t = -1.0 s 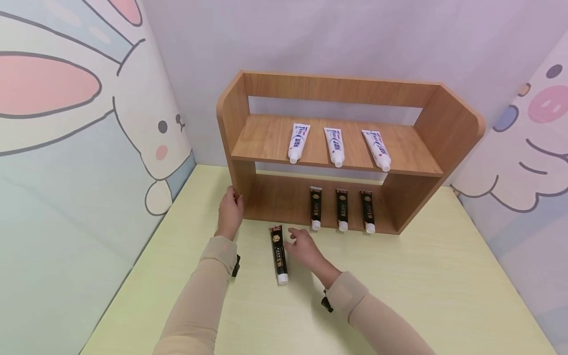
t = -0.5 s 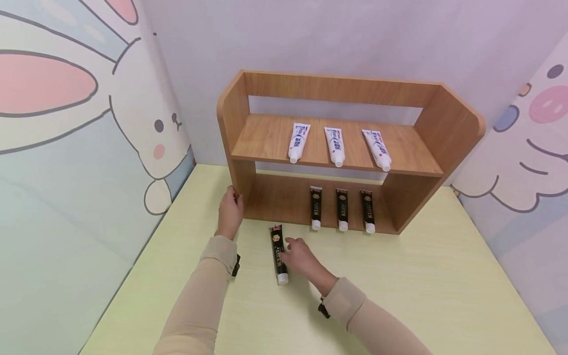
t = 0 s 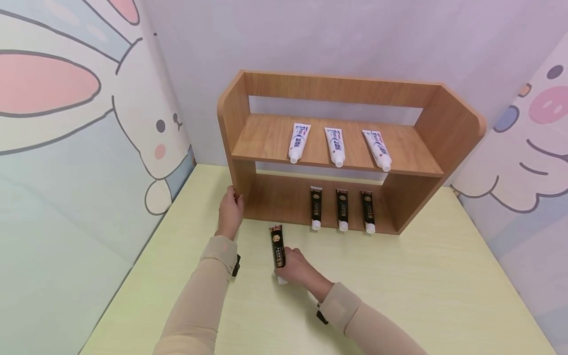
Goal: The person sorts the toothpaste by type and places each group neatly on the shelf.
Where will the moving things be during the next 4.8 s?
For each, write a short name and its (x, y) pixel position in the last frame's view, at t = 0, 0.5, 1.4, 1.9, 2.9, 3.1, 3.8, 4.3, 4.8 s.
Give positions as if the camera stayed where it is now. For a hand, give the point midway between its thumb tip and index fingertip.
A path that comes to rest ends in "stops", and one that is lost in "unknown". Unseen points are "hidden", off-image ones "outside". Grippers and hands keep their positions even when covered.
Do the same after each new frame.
black toothpaste tube: (279, 253) (279, 254) (279, 249) (281, 239) (286, 216) (288, 212) (289, 207) stops
right hand: (279, 264) (281, 265) (281, 259) (282, 247) (286, 222) (287, 219) (290, 212) stops

